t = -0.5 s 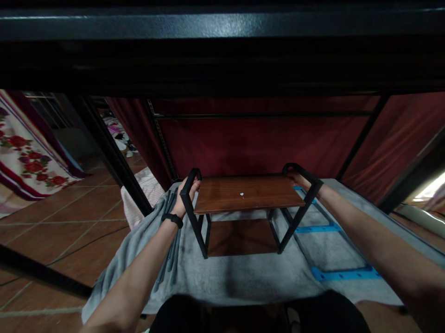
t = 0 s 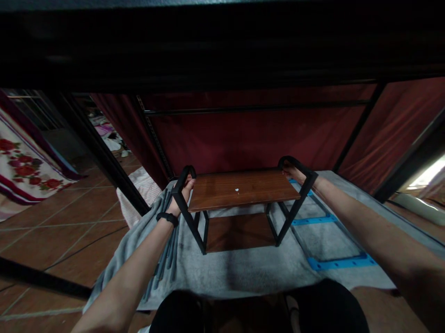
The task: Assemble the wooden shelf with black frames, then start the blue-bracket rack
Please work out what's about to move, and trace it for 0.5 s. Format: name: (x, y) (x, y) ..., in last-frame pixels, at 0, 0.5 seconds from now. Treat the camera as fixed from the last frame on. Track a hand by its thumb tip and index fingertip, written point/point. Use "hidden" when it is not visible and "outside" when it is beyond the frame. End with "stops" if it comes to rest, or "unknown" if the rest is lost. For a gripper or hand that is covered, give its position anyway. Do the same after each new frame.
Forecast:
left hand: (196, 179)/(193, 178) (193, 207)/(192, 201)

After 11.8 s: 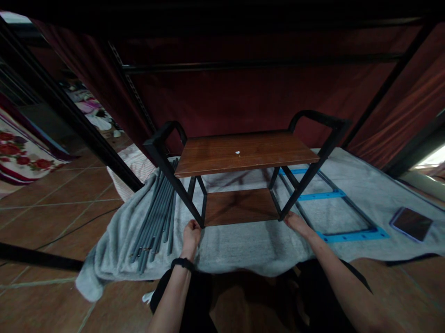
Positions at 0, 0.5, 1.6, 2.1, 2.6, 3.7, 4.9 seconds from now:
wooden two-tier shelf with black frames: (241, 162) (236, 163) (230, 163) (226, 163) (233, 163) (241, 162) (242, 163)

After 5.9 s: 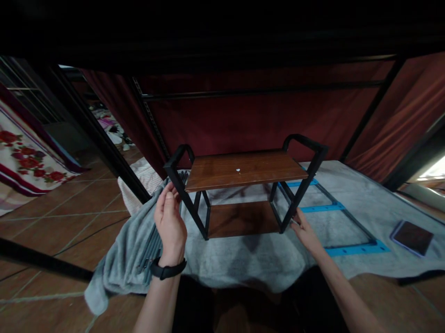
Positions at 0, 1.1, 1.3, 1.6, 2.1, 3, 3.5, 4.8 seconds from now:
left hand: (175, 193)/(176, 184) (176, 188)/(176, 192) (177, 188)/(175, 193) (179, 187)/(178, 189) (176, 188)/(175, 192) (175, 188)/(175, 193) (175, 190)/(174, 193) (168, 190)/(171, 189)
right hand: (290, 221)/(292, 203) (316, 173)/(313, 181) (314, 171)/(311, 180) (317, 170)/(314, 181) (314, 169)/(312, 180) (313, 170)/(312, 181) (312, 170)/(311, 179) (318, 171)/(308, 176)

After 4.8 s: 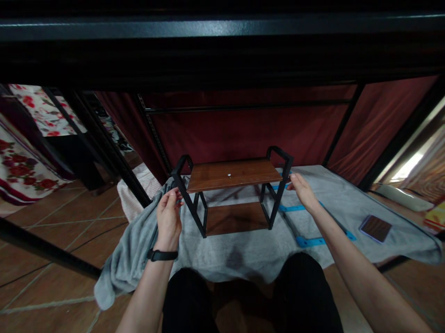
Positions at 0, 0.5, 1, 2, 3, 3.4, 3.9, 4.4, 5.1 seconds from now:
left hand: (176, 192)/(177, 192) (176, 193)/(179, 192) (177, 192)/(179, 192) (173, 192)/(175, 192) (183, 191)/(181, 191) (186, 191)/(185, 190) (183, 192)/(185, 192) (182, 191)/(180, 193) (180, 192)/(180, 195)

